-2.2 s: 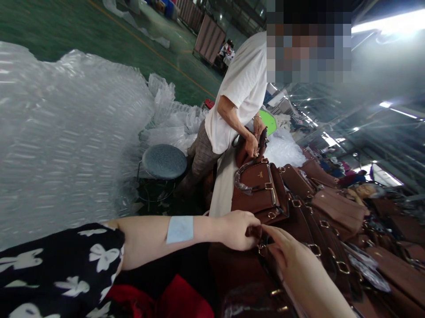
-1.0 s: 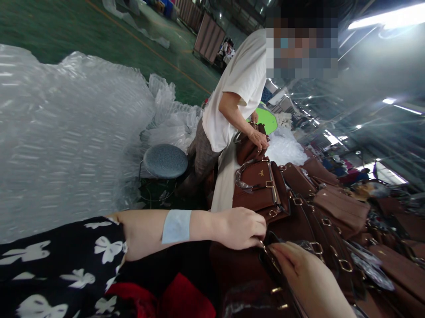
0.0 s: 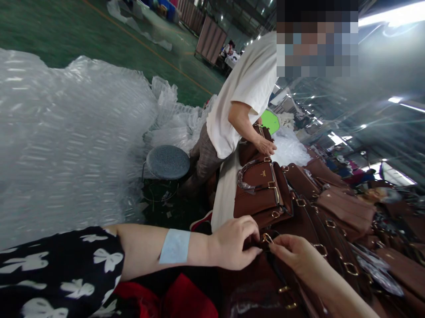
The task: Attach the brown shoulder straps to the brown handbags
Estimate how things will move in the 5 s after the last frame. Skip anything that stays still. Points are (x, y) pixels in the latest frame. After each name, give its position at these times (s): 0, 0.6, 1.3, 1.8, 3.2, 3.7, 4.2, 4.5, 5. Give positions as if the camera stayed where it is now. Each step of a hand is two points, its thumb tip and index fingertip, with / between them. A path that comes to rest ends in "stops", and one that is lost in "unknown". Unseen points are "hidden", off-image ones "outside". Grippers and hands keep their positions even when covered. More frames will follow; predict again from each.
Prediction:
brown handbag: (256, 284) (257, 284) (256, 285) (253, 284) (302, 317) outside outside (281, 313) (268, 299)
left hand: (259, 254)/(258, 245) (268, 236)/(267, 238) (258, 246)/(263, 240) (257, 245)/(264, 242) (258, 239)/(254, 242) unknown
right hand: (268, 245)/(271, 256) (270, 244)/(266, 244) (271, 249)/(273, 259) (272, 252)/(273, 263) (267, 247)/(261, 246) (292, 264)/(279, 249) (292, 278)/(278, 265) (281, 272)/(272, 264) (282, 272)/(269, 265)

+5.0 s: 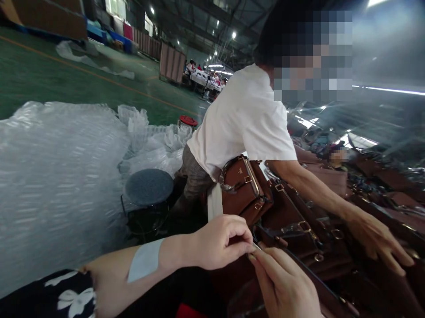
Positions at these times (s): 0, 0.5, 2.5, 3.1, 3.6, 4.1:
brown handbag: (249, 292) outside outside stops
brown shoulder strap: hidden hidden hidden outside (173, 308) outside
right hand: (258, 259)/(247, 257) (253, 248)/(252, 261) unknown

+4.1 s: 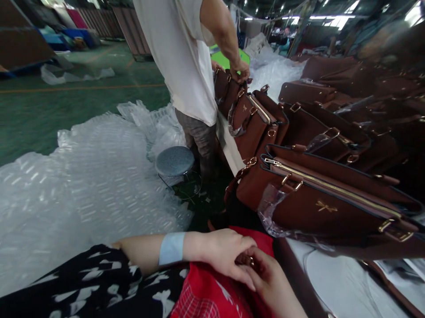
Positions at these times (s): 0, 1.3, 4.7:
brown handbag: (322, 208) (347, 224) hidden
brown shoulder strap: (244, 260) (263, 220) hidden
left hand: (255, 296)/(254, 256) outside (291, 313)/(293, 304)

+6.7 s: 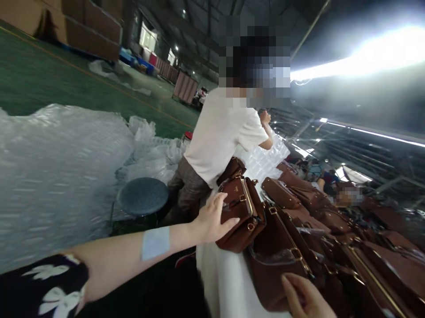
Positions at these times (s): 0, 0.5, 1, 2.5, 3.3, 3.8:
brown handbag: (239, 215) (235, 213) (225, 240) outside stops
left hand: (236, 220)/(229, 195) (238, 201)/(230, 197) (232, 227)/(227, 234) outside outside unknown

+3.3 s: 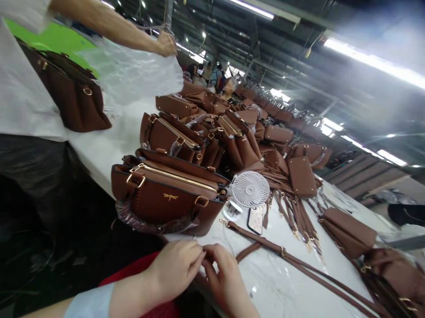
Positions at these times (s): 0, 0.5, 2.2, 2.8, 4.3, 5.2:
brown handbag: (169, 196) (169, 196) (152, 208) (144, 191) (154, 196) (153, 196)
left hand: (201, 251)/(198, 263) (172, 279)/(194, 264) (170, 184)/(165, 197) (86, 131)/(102, 148) (119, 159)/(127, 155) (121, 158)/(126, 159)
right hand: (205, 261)/(199, 257) (187, 288)/(177, 280) unknown

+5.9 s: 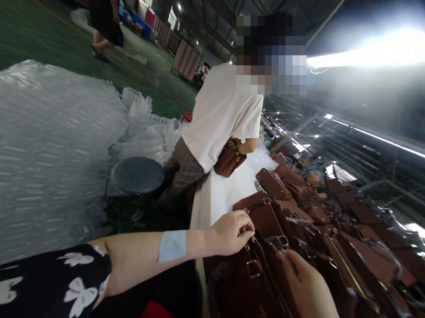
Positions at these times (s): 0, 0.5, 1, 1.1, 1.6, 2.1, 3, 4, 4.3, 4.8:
brown handbag: (242, 283) (241, 279) (240, 277) (240, 276) (240, 271) (238, 270) stops
right hand: (279, 254)/(274, 261) (275, 243)/(267, 245) (267, 240)/(255, 233) (266, 242)/(253, 228) (257, 236)/(252, 231) (254, 232)/(253, 243) (257, 235)/(255, 240) (258, 239)/(253, 241) (256, 239)/(251, 240) (251, 240)/(250, 252)

